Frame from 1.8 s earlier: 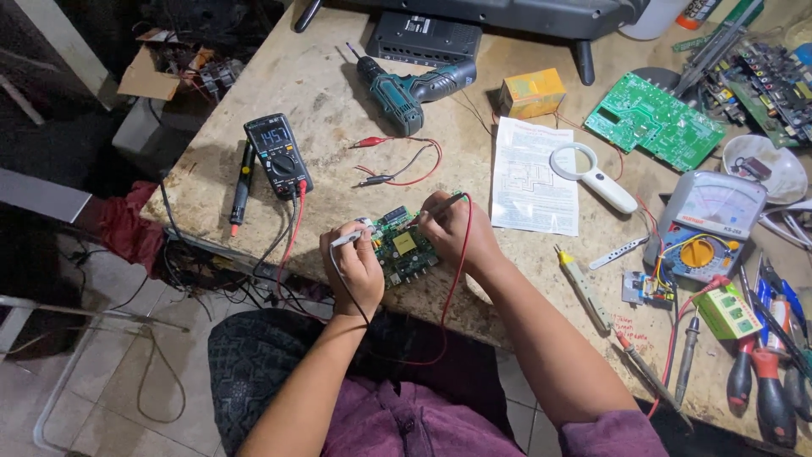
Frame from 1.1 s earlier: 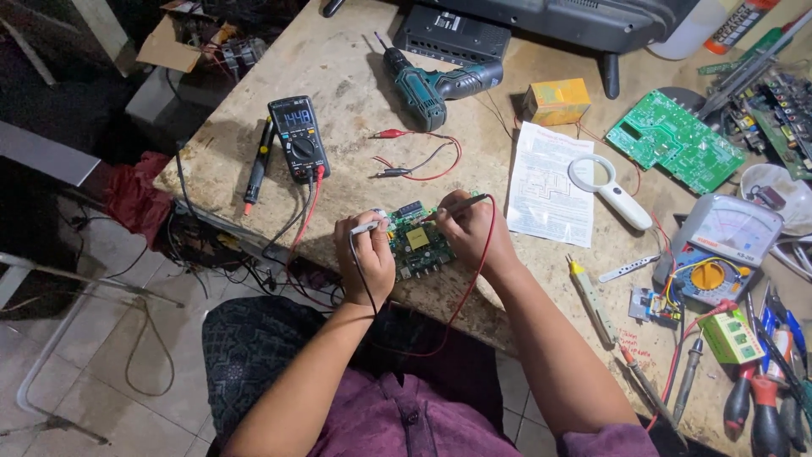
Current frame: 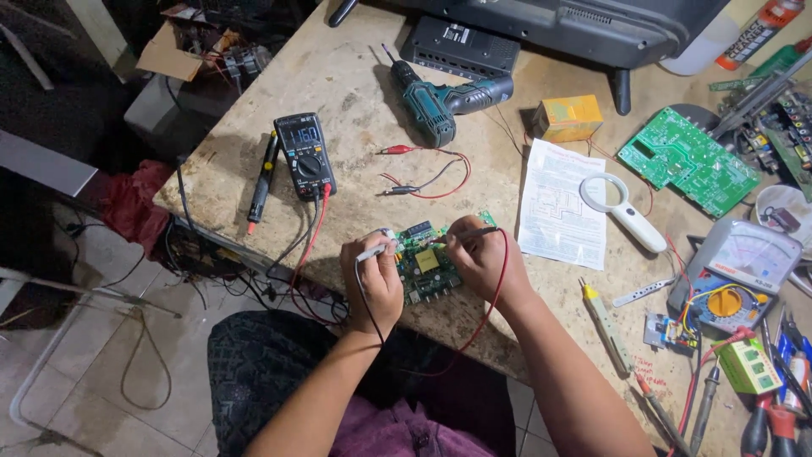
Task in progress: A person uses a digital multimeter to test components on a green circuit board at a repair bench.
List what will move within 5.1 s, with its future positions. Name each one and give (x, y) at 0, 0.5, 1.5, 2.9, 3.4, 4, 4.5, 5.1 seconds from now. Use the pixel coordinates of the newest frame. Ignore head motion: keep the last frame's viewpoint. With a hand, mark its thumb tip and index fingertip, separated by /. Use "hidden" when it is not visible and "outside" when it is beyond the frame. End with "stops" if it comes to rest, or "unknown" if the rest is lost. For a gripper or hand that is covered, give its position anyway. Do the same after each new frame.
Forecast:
grey multimeter probe with red lead: (471, 235) (473, 236) (474, 237) (474, 238) (468, 240) (456, 250) stops
right hand: (450, 242)/(449, 237) (449, 238)/(449, 241) (448, 240)/(447, 237) (449, 241)/(448, 237) (444, 239)/(442, 233) (429, 251)/(429, 243) stops

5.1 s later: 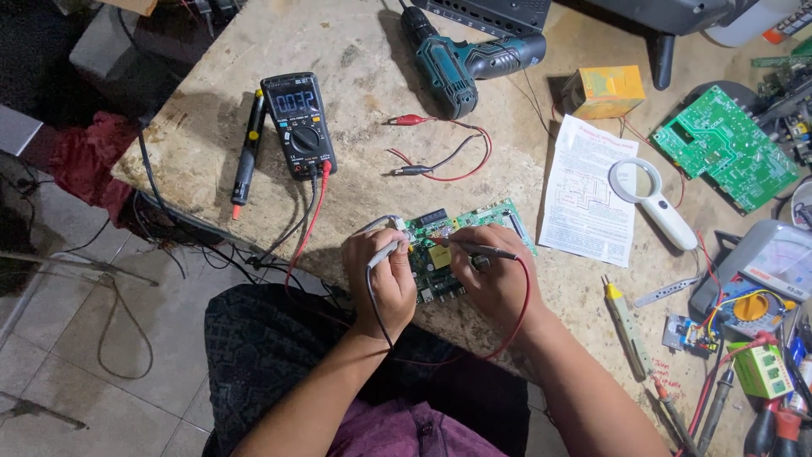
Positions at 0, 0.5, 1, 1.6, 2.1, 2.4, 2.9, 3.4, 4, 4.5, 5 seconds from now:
grey multimeter probe with red lead: (478, 249) (477, 249) (475, 251) (478, 253) (477, 253) (478, 253) (505, 236) (505, 234) (521, 244) (539, 250) (561, 246)
right hand: (451, 252)/(448, 240) (451, 251)/(447, 239) (449, 253)/(448, 242) (450, 251)/(449, 243) (448, 251)/(449, 243) (450, 252)/(448, 243) (468, 235)/(467, 231) (472, 237)/(466, 233) (470, 239)/(466, 231) (470, 239)/(466, 231) (499, 218)/(492, 202)

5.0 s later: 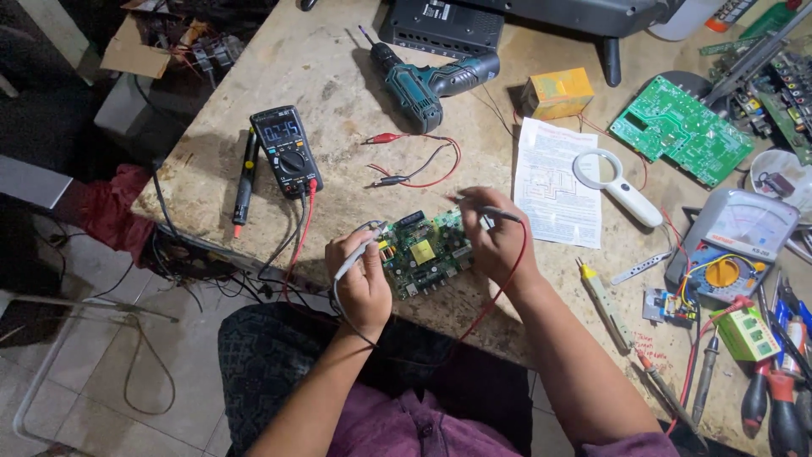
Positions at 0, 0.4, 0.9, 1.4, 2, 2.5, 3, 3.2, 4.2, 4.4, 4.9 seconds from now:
green circuit board with yellow transformer: (434, 249) (438, 247) (438, 248) (438, 241) (463, 233) (464, 225) stops
grey multimeter probe with black lead: (355, 255) (325, 274) (339, 265) (339, 250) (377, 282) (339, 204) (346, 211) (346, 199) hidden hidden hidden
grey multimeter probe with red lead: (488, 211) (511, 209) (516, 208) (514, 206) (522, 192) (390, 183) (380, 201) stops
white magnifying glass: (617, 185) (617, 185) (617, 185) (617, 185) (617, 185) (617, 185) (615, 182) (610, 185) (620, 273) stops
left hand: (369, 242)/(371, 236) (333, 271)/(343, 262) (340, 263)/(353, 255) (336, 248)/(351, 245) (387, 286)/(402, 278) (325, 244)/(347, 221) (345, 246)/(354, 228) (379, 226)/(379, 206) (454, 83)/(463, 65) (450, 81)/(455, 65) (449, 65)/(442, 69)
right hand: (463, 209)/(458, 196) (486, 200)/(493, 199) (486, 204)/(497, 204) (487, 199)/(501, 201) (487, 184)/(499, 185) (385, 210)/(371, 190) (626, 175)/(625, 163) (588, 191)/(608, 163) (616, 288)/(624, 265) (614, 283)/(630, 269) (569, 201)/(603, 168)

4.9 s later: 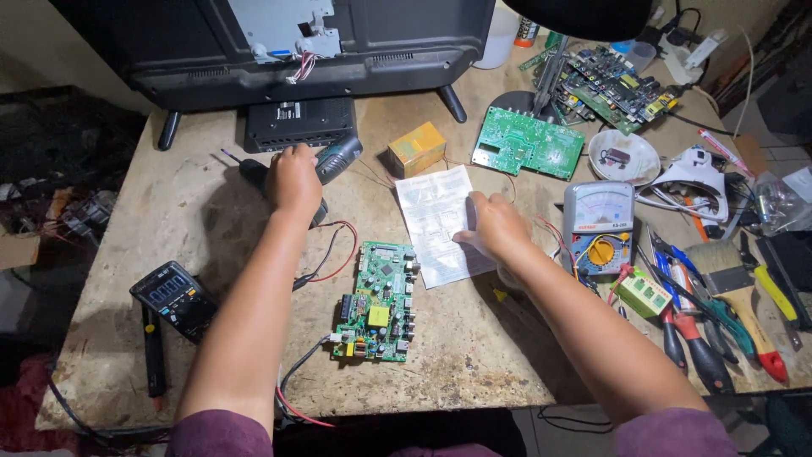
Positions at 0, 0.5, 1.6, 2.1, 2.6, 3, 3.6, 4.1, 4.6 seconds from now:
printed paper sheet with circuit diagram: (443, 226) (517, 175) (531, 183) stops
yellow taped box with two thin wires: (416, 149) (413, 147) (401, 160) (400, 160) (398, 159) (397, 161) (379, 171) stops
left hand: (312, 158)/(308, 163) (283, 164)/(283, 165) (263, 263)/(264, 254) (289, 278)/(292, 262) (313, 303)/(311, 300) (320, 321)/(321, 313) (318, 324)/(315, 318) stops
right hand: (459, 236)/(475, 197) (543, 176)/(542, 149) (445, 209)/(441, 202) (468, 259)/(466, 254) (443, 243)/(442, 239) (445, 240)/(439, 235) (360, 329)/(355, 327) (355, 321)/(345, 324) (353, 327)/(352, 331)

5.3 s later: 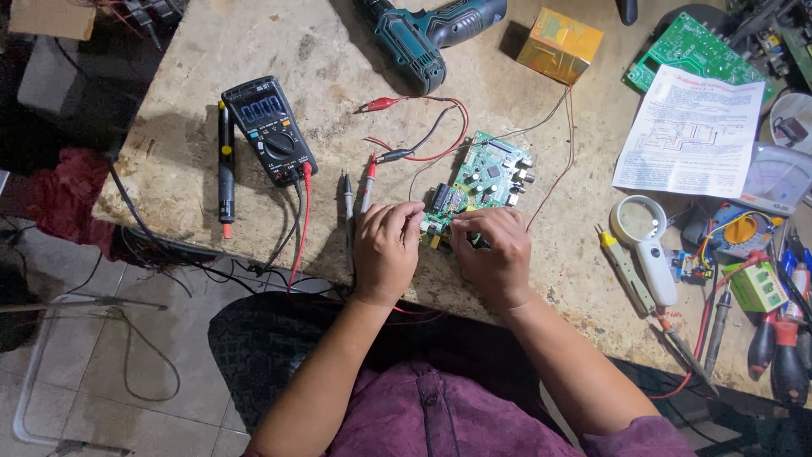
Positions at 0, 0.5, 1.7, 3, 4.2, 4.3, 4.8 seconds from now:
right hand: (458, 221)/(456, 230) (483, 217)/(477, 223) (453, 221)/(450, 231) stops

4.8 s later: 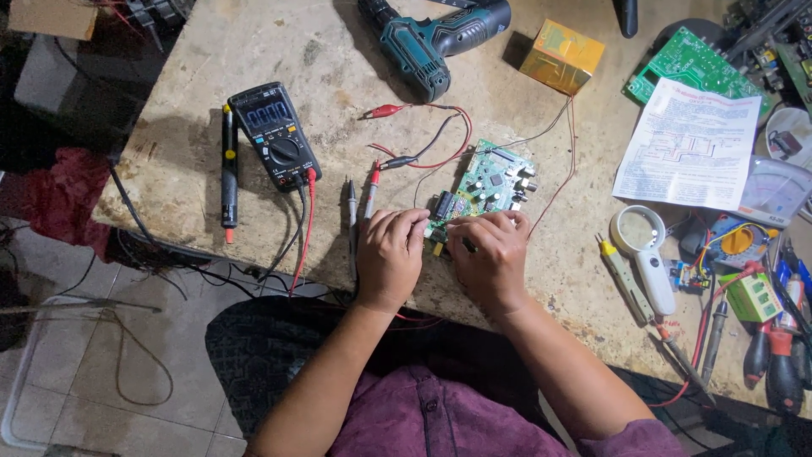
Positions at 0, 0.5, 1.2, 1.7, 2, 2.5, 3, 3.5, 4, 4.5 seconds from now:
right hand: (452, 229)/(449, 236) (452, 227)/(451, 236) (453, 229)/(448, 233) (454, 230)/(448, 234) (452, 227)/(449, 235) (452, 228)/(449, 235) (453, 229)/(448, 234) (453, 228)/(449, 235) (502, 222)/(498, 228) (696, 154)/(699, 139)

